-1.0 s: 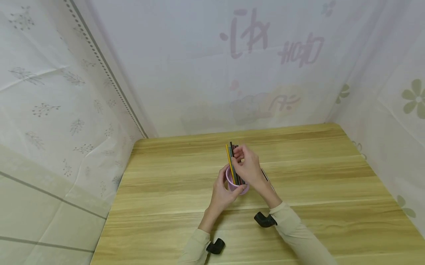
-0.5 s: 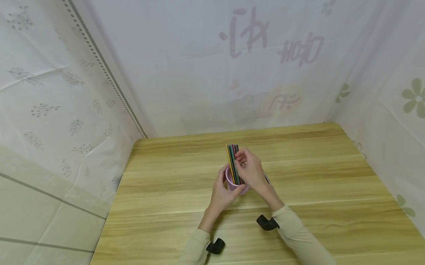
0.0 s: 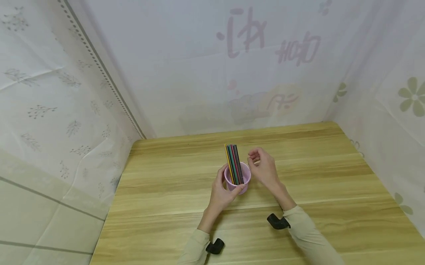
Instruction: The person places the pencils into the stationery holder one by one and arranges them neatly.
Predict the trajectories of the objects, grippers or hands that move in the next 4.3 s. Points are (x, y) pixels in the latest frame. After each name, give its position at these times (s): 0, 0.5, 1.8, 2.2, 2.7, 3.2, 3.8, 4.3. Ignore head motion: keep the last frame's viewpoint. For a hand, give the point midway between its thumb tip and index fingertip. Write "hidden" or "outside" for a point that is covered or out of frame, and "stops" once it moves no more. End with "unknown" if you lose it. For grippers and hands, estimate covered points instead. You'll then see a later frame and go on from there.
dark pencil with white eraser: (273, 191) (273, 191) (275, 192) (272, 187) (266, 174) (261, 157) (249, 144) (234, 154)
right hand: (245, 158) (257, 162) (265, 180) (263, 175) (259, 161) (257, 144) (247, 133) (232, 142)

